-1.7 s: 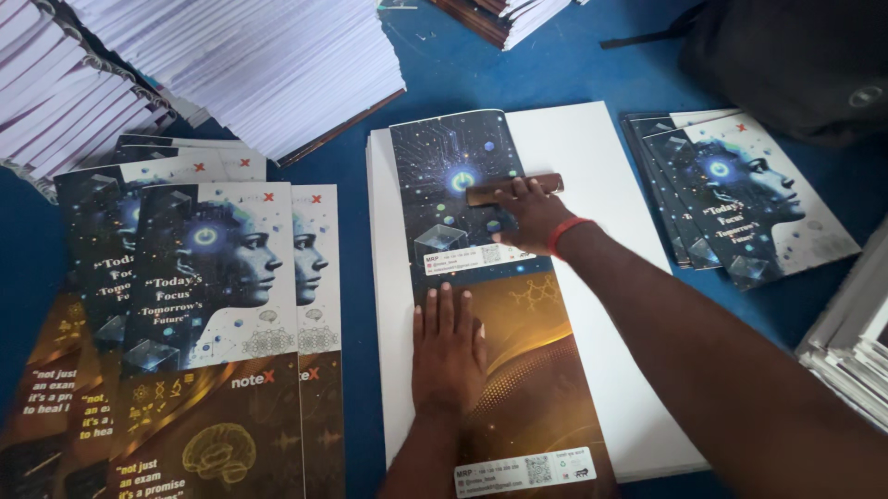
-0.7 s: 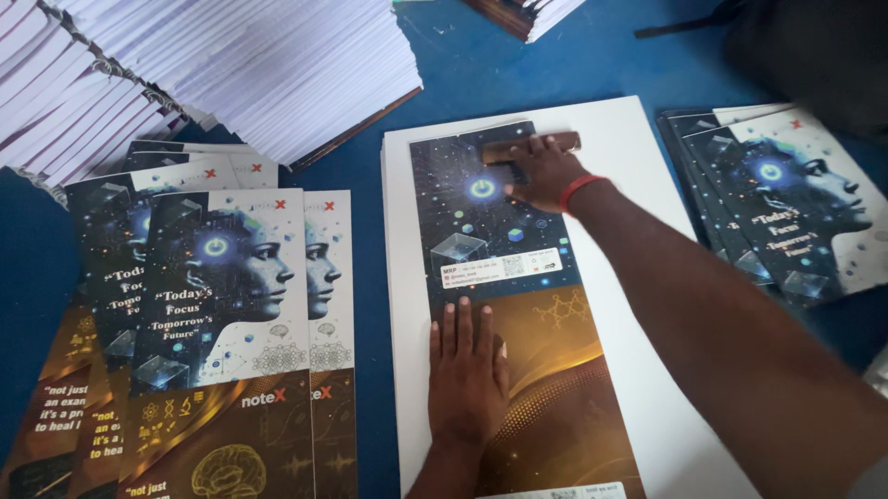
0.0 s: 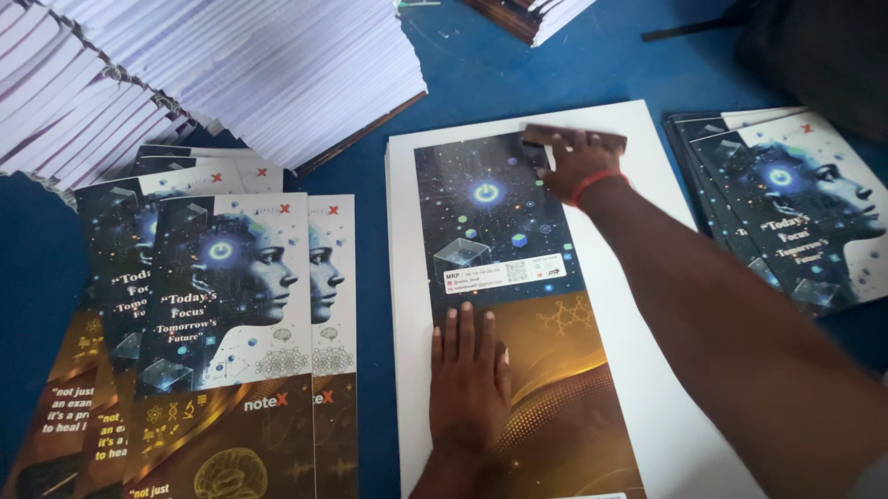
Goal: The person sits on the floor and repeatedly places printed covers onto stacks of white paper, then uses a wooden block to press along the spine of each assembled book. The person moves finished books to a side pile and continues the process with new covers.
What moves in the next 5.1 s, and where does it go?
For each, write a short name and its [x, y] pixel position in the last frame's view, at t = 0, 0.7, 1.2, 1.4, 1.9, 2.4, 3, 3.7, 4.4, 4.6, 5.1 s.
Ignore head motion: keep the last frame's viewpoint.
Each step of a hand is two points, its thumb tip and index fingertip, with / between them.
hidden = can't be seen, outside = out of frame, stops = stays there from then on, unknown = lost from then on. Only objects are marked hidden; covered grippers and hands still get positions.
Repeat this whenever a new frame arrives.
brown wooden block: [574, 139] [643, 223] [737, 343] stops
printed cover with white sheets: [515, 312] [513, 316] [509, 324] [510, 327] [510, 418] [461, 434] [479, 393] [474, 407] [252, 401] [216, 420] [262, 422]
left hand: [501, 353]/[485, 314] [497, 354]/[481, 312] [499, 355]/[481, 313] [525, 369]/[496, 327] [585, 380]/[546, 366] [404, 357]/[416, 342] [441, 405]/[424, 394] [407, 368]/[400, 357] [186, 423]/[148, 405] [162, 450]/[121, 426] [302, 399]/[259, 369]
right hand: [540, 173]/[557, 134] [596, 264]/[631, 227] [627, 354]/[648, 354] [588, 402]/[611, 373] [586, 489]/[580, 404] outside/[565, 454] [612, 489]/[613, 463] outside/[593, 482] outside outside outside/[635, 461]

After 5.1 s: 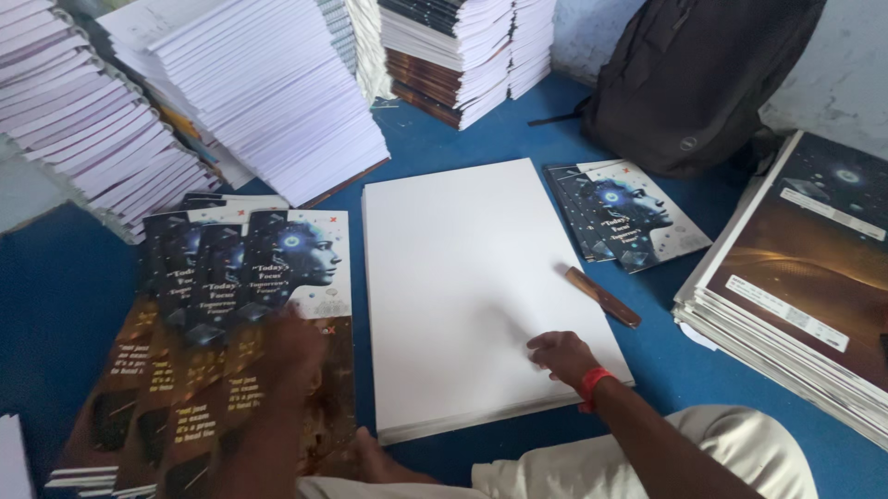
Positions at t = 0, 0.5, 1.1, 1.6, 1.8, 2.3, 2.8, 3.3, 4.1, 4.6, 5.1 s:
brown wooden block: [602, 297] [602, 297] [597, 291] [626, 299] stops
printed cover with white sheets: [479, 288] [479, 288] [479, 288] [479, 288] [479, 288] [479, 288] [478, 279] [484, 281] [476, 272] [469, 259] [457, 251]
left hand: [315, 328]/[287, 310] [456, 373]/[428, 340] [444, 388]/[406, 346] [445, 382]/[399, 342] [446, 379]/[398, 342] [451, 386]/[405, 342] [452, 388]/[409, 341] [449, 380]/[407, 341] [454, 368]/[435, 337] [449, 296]/[459, 306] [433, 304]/[436, 320]
right hand: [534, 358]/[530, 347] [553, 359]/[553, 335] [580, 318]/[587, 292] [562, 328]/[589, 300] [563, 333]/[592, 302] [562, 334]/[602, 303] [582, 312]/[623, 274] [606, 301]/[627, 285] [496, 308]/[492, 283] [451, 351]/[449, 320] [462, 243]/[467, 195]

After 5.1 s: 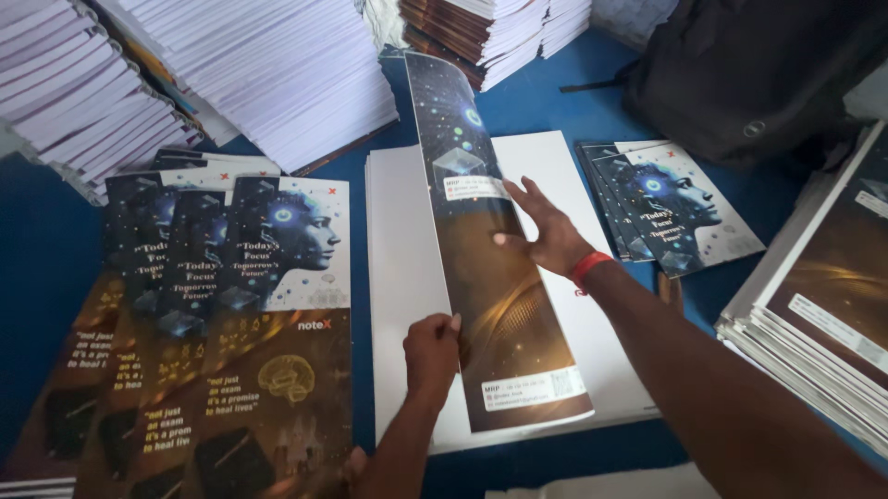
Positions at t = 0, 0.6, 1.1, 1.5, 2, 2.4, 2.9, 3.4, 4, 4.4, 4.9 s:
printed cover with white sheets: [486, 249] [475, 266] stops
left hand: [458, 317]/[460, 336] [442, 318]/[411, 299] [427, 319]/[409, 307] [426, 316]/[410, 307] [428, 317]/[409, 308] [431, 306]/[411, 301] [455, 324]/[458, 309] [456, 320]/[459, 304] [463, 332]/[447, 290] [458, 350]/[449, 287] [458, 352]/[448, 288]
right hand: [497, 244]/[505, 182] [461, 280]/[467, 218] [455, 282]/[465, 224] [452, 283]/[464, 225] [450, 283]/[463, 226] [450, 282]/[462, 227] [450, 283]/[460, 227] [449, 283]/[460, 227] [514, 273]/[524, 249] [576, 288]/[579, 264] [617, 288]/[652, 273]

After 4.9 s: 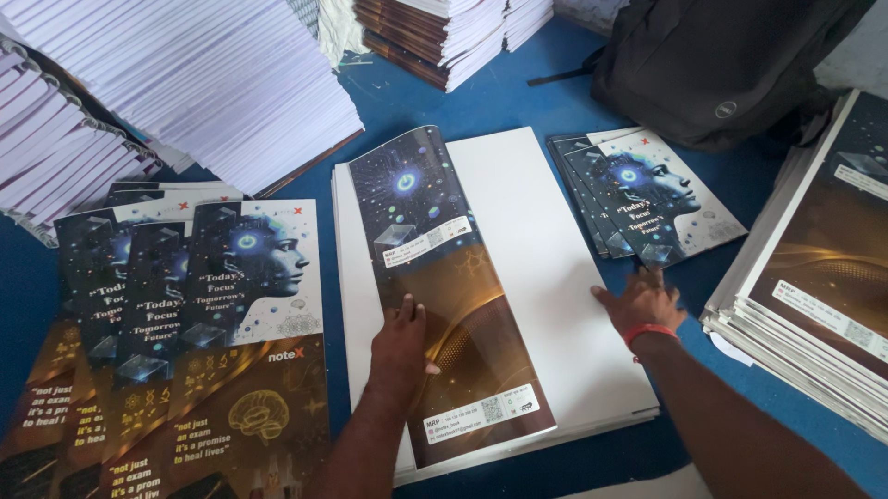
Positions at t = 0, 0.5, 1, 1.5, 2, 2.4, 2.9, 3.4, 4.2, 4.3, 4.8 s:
brown wooden block: [652, 298] [639, 289] [483, 274] [468, 259] [472, 261] [481, 279] [493, 303] [495, 316] [510, 353] [512, 355] [523, 389]
right hand: [596, 292]/[632, 273] [637, 291]/[642, 288] [486, 288]/[464, 275] [467, 276]/[451, 260] [468, 275]/[455, 264] [477, 294]/[463, 283] [487, 317]/[472, 305] [493, 334]/[477, 320] [507, 376]/[487, 351] [512, 379]/[489, 354] [515, 411]/[499, 387]

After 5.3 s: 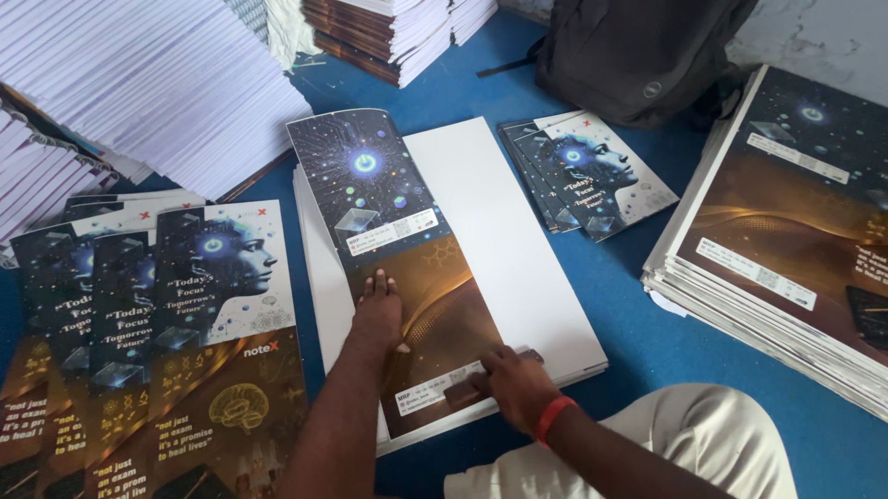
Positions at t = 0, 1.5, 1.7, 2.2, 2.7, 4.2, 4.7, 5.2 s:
brown wooden block: [493, 378] [479, 323] [473, 314] [462, 281] [453, 262] [444, 236] [442, 228] [439, 221]
left hand: [405, 341]/[389, 274] [418, 371]/[401, 282] stops
right hand: [492, 387]/[474, 380] [465, 388]/[464, 333] [458, 371]/[458, 319] [449, 339]/[445, 288] [442, 315]/[438, 269] [432, 284]/[428, 243] [429, 275]/[427, 235] [428, 267]/[424, 228]

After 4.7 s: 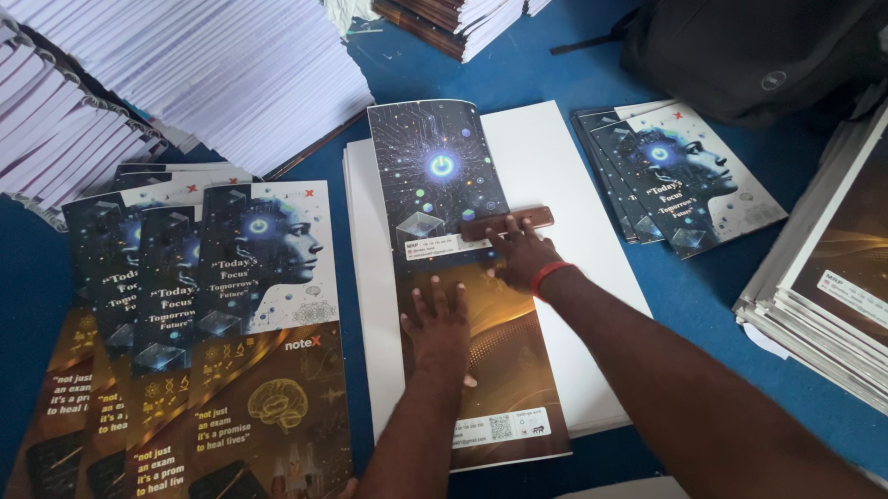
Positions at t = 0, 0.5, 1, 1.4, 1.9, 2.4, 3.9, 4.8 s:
brown wooden block: [506, 223] [504, 215] [504, 208] [504, 200] [501, 192] [500, 187] [493, 162] [489, 146]
right hand: [489, 275]/[489, 230] [487, 266]/[485, 222] [486, 258]/[485, 213] [485, 249]/[485, 205] [483, 239]/[484, 196] [482, 232]/[482, 192] [474, 204]/[476, 167] [469, 185]/[472, 150]

